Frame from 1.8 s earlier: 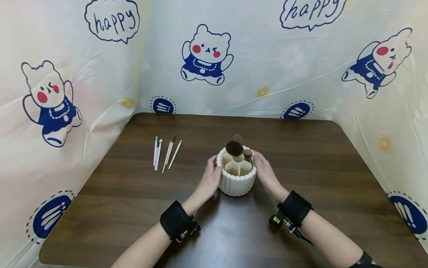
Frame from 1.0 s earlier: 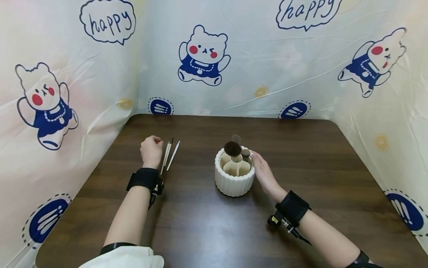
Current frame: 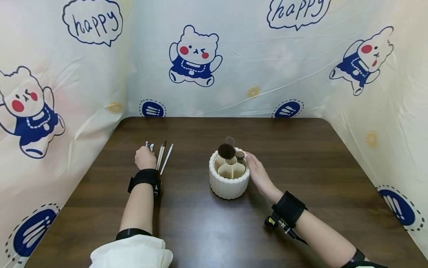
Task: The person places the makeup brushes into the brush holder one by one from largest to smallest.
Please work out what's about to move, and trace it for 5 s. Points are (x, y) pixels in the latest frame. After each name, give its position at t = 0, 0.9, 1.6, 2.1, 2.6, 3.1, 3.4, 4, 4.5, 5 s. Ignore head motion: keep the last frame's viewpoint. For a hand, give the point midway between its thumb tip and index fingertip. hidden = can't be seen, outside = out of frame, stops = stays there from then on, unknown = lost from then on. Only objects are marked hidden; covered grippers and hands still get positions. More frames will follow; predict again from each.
slim lavender makeup brush: (152, 147) (154, 152) (184, 129) (210, 136) (226, 141) (233, 149) (233, 154) (228, 163) (227, 165) hidden
left hand: (145, 154) (148, 154) (180, 117) (204, 124) (212, 134) (215, 145) (214, 151) (217, 158) (217, 161) (217, 163)

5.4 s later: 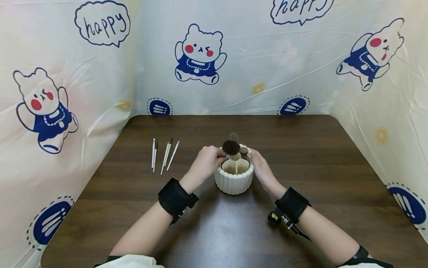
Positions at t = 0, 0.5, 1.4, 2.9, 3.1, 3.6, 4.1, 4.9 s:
white brush with gray-brown tip: (167, 153) (167, 153) (167, 153) (166, 150) (164, 148) (180, 127) (217, 127) (227, 144)
left hand: (221, 159) (213, 149) (155, 147) (159, 155) (158, 149) (173, 122) (209, 121) (219, 144)

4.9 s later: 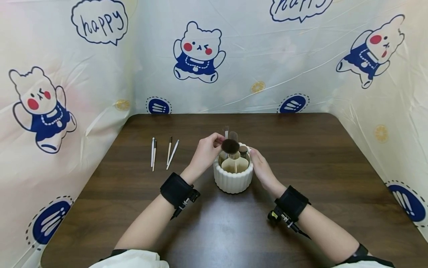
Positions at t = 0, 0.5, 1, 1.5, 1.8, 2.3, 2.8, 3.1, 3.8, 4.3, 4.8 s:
white brush with gray-brown tip: (226, 143) (226, 147) (226, 152) (226, 153) (225, 154) hidden hidden hidden hidden hidden hidden
left hand: (218, 143) (219, 146) (219, 149) (220, 152) (220, 151) (208, 147) (210, 161) (210, 156) (210, 159) (207, 157) (208, 155)

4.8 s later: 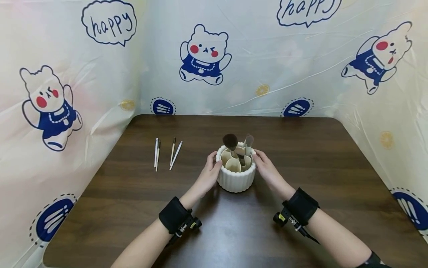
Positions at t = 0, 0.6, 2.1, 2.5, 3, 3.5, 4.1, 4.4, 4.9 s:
pink and brown makeup brush: (158, 155) (158, 155) (158, 155) (158, 155) (161, 145) (166, 147) (193, 125) (215, 131) (226, 148)
left hand: (213, 156) (212, 162) (150, 149) (152, 149) (152, 151) (159, 149) (186, 120) (208, 126) (221, 147)

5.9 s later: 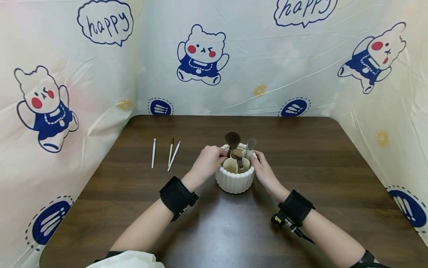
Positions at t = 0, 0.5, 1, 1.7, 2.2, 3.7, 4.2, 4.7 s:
slim pale lilac-white makeup brush: (154, 153) (154, 153) (154, 153) (154, 153) (154, 153) (154, 153) (153, 150) (160, 138)
left hand: (223, 158) (222, 159) (222, 159) (217, 154) (185, 134) (147, 152) (144, 156) (152, 137)

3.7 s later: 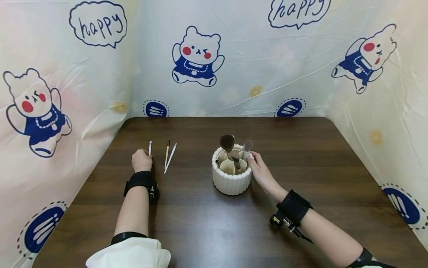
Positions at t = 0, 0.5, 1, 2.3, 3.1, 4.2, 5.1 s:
slim pale lilac-white makeup brush: (149, 153) (148, 152) (155, 140) (217, 151) (223, 156) stops
left hand: (143, 155) (140, 158) (147, 140) (212, 156) (215, 161) (216, 161) (159, 136)

